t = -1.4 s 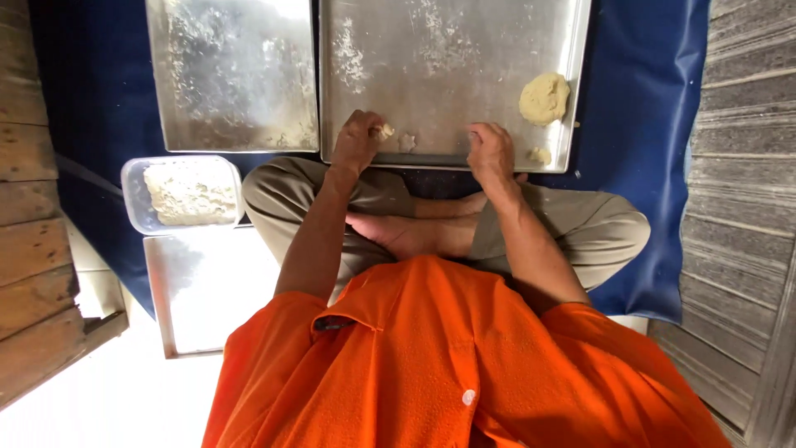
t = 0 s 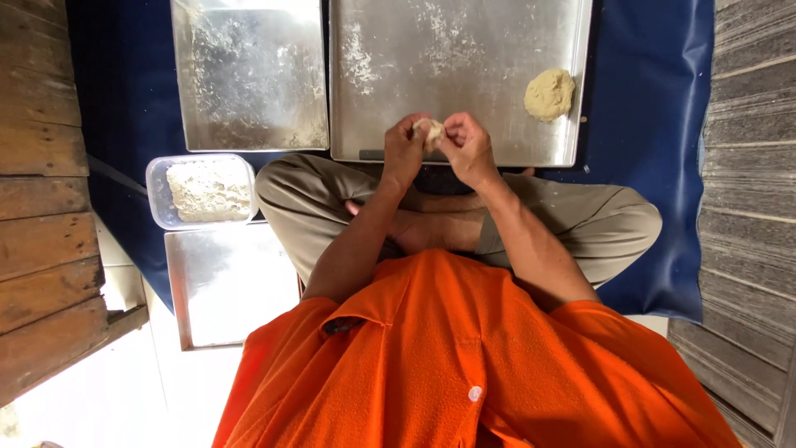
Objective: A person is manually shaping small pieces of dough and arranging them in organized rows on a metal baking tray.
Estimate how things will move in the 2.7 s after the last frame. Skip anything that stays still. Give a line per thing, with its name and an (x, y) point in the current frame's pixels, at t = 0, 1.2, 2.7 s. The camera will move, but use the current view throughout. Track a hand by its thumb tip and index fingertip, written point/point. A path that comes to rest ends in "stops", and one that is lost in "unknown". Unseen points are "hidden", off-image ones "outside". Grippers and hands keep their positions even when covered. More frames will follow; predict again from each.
small dough piece: (432, 132) (443, 109) (456, 111)
left hand: (422, 121)/(427, 115) (424, 108)/(432, 104) (445, 104)/(450, 94)
right hand: (438, 139)/(444, 126) (442, 120)/(449, 94) (462, 112)/(461, 95)

